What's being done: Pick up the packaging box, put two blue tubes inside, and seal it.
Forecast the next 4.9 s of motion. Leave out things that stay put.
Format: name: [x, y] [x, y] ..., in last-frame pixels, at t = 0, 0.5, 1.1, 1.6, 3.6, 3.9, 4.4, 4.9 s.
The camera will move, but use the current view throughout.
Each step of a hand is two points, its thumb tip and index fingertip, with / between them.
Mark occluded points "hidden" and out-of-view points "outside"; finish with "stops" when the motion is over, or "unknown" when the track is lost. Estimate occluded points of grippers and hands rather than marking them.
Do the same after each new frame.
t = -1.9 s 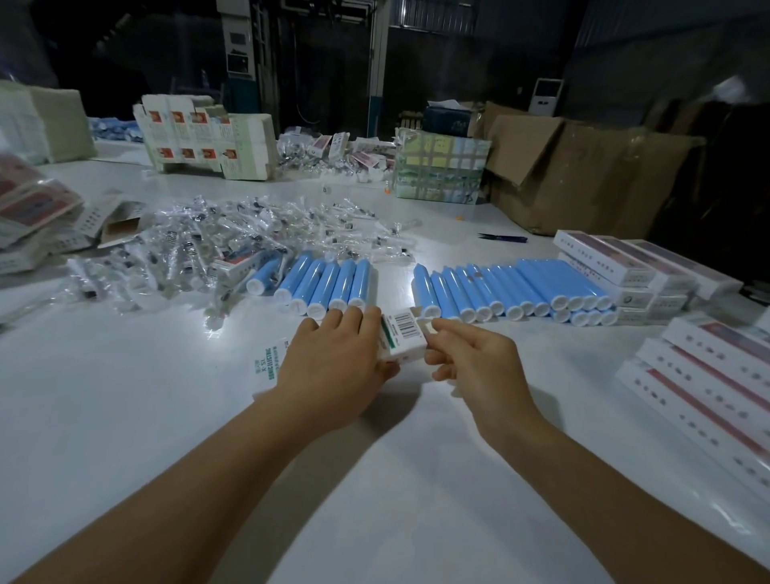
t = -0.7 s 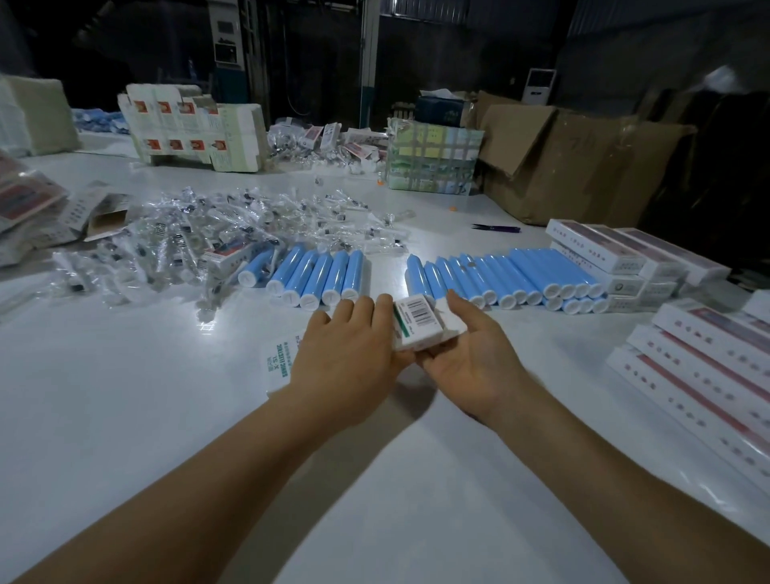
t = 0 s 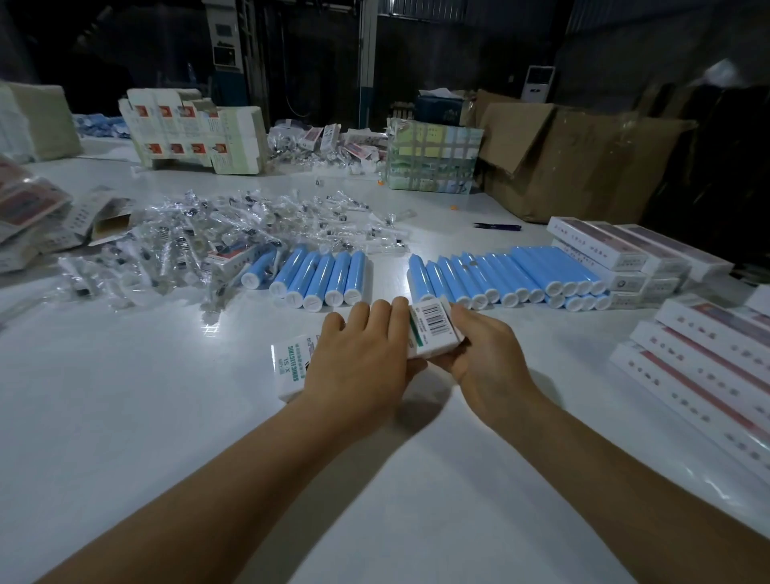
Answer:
white printed packaging box: [365, 347] [365, 344] [359, 347] [356, 350] outside outside hidden hidden
left hand: [423, 350]/[397, 294] [422, 354]/[396, 296] [424, 346]/[396, 290] [420, 342]/[394, 298] [431, 387]/[440, 360] [442, 374]/[437, 368] [437, 376]/[435, 355] unknown
right hand: [448, 303]/[426, 306] [451, 310]/[431, 299] [423, 322]/[430, 290] [411, 329]/[410, 302] outside [515, 294]/[498, 294] [437, 353]/[419, 362] unknown

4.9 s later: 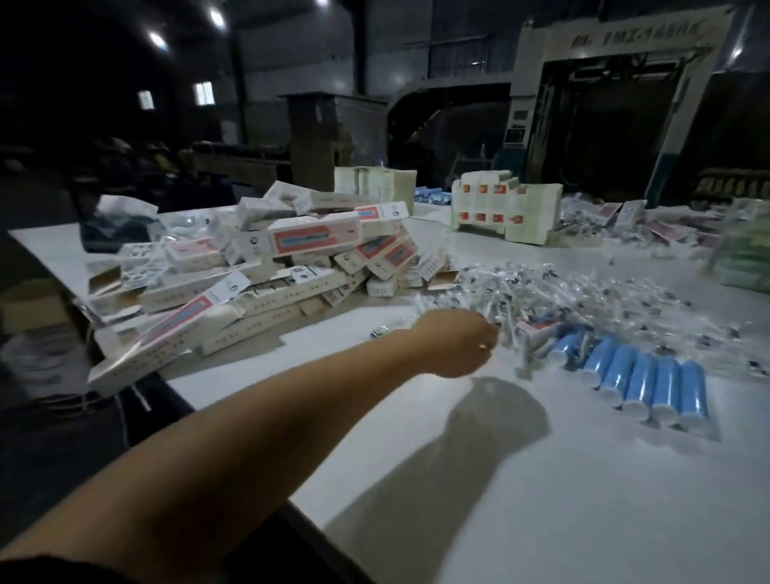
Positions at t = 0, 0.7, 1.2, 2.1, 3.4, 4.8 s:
white printed packaging box: [315, 235] hidden hidden [759, 487] [745, 530] [747, 525]
blue tube with white cap: [694, 395] [694, 395] [694, 395] [694, 395] [725, 419] hidden

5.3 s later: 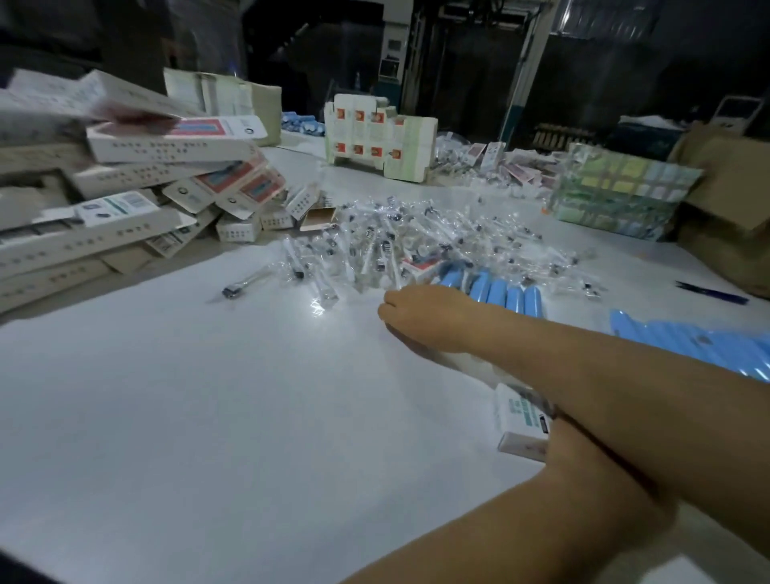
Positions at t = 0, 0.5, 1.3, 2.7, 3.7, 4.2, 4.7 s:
white printed packaging box: [601, 433] [602, 432] [610, 427] [584, 412] [598, 418] [609, 437] [616, 429]

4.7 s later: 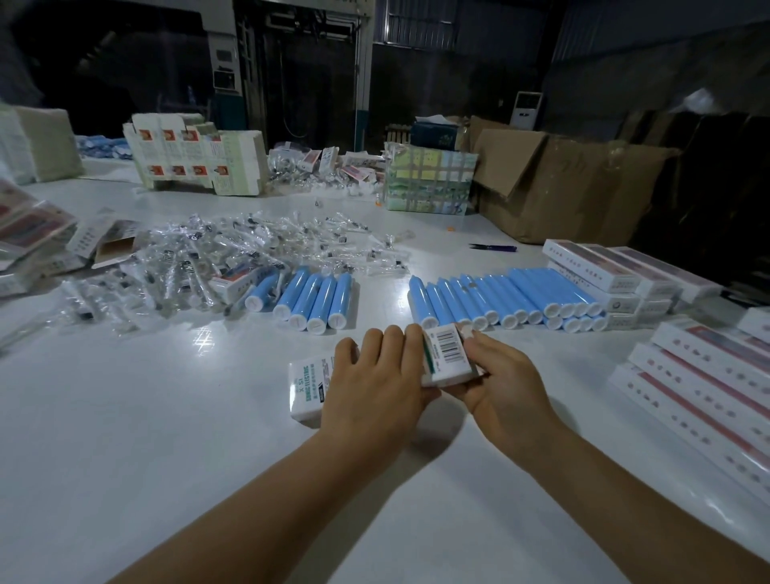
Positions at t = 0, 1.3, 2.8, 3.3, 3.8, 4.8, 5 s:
white printed packaging box: [380, 371] [372, 375] [396, 326] outside outside hidden hidden
right hand: [461, 335]/[438, 328] [445, 345]/[438, 325] [424, 363]/[426, 315] outside outside unknown

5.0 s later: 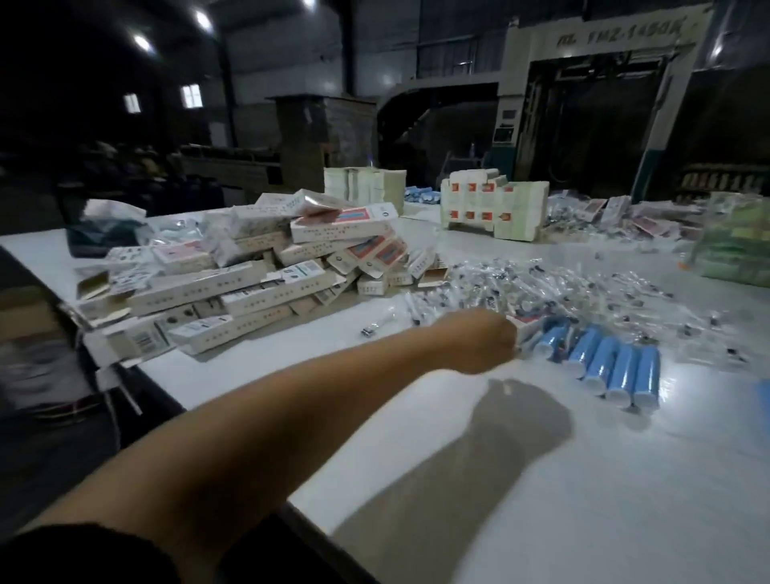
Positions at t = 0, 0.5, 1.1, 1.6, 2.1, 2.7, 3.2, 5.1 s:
white printed packaging box: [279, 287] hidden hidden [684, 477] [675, 507] [680, 509] [672, 475] [665, 488]
blue tube with white cap: [647, 377] [647, 377] [647, 377] [647, 377] [647, 377] [688, 401] outside hidden

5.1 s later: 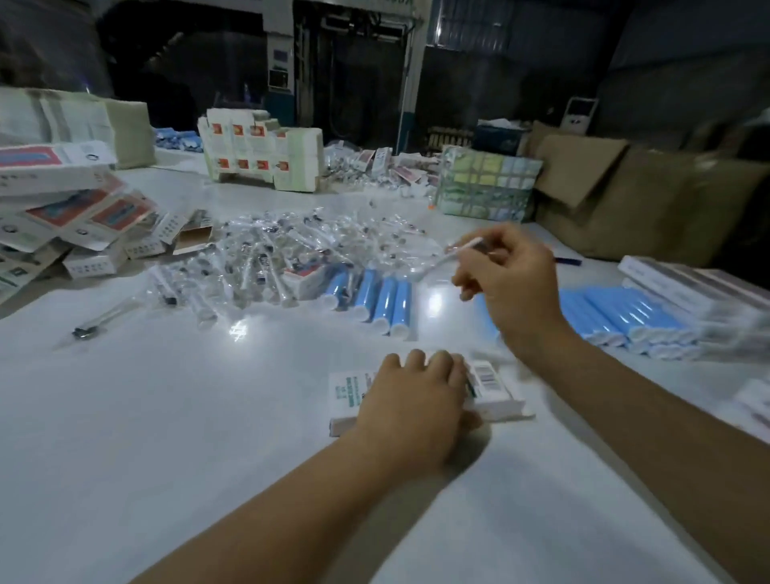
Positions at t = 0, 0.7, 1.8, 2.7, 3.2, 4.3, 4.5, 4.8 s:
white printed packaging box: [421, 396] [414, 374] [419, 369] [427, 383] [429, 378] [440, 390] stops
plastic-wrapped white brush head: [450, 255] [547, 340] hidden hidden hidden hidden hidden hidden
left hand: [476, 399]/[456, 348] [485, 379]/[441, 334] [492, 373]/[445, 317] [474, 414]/[451, 350] [487, 393]/[451, 338] [492, 407]/[465, 352] [493, 411]/[466, 350] [503, 406]/[467, 347]
right hand: [461, 253]/[460, 249] [575, 343]/[584, 334] [547, 355]/[531, 342] [510, 356]/[501, 353] [545, 338]/[544, 318] [533, 357]/[500, 351] [523, 364]/[502, 348] [533, 360]/[507, 339]

